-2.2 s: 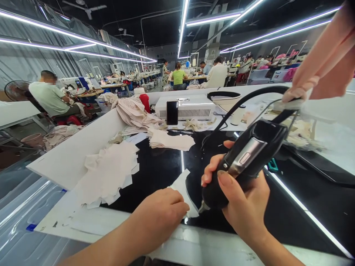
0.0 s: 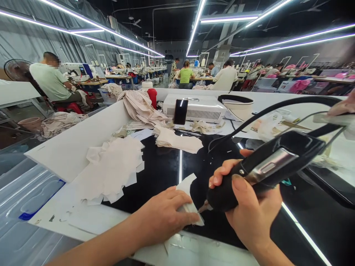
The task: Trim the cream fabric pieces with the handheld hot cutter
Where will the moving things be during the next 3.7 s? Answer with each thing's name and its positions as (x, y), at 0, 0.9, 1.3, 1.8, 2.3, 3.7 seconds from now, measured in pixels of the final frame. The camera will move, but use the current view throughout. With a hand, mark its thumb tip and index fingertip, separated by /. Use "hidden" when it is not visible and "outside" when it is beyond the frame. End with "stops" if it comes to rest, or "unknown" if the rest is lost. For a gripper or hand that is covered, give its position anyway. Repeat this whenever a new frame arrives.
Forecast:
black handheld hot cutter: (262, 168) (273, 176) (273, 177) (273, 178) (259, 169) (260, 169)
cream fabric piece: (186, 207) (190, 217) (190, 223) (188, 223) (189, 222) (191, 228)
left hand: (187, 217)/(198, 219) (198, 247)/(200, 224) (190, 228)/(192, 218) (187, 230)/(195, 219) (187, 229)/(195, 218) (169, 201)/(188, 207)
right hand: (229, 168)/(241, 153) (234, 176)/(244, 159) (232, 178)/(243, 160) (232, 179)/(243, 161) (226, 170)/(237, 154) (225, 174)/(235, 158)

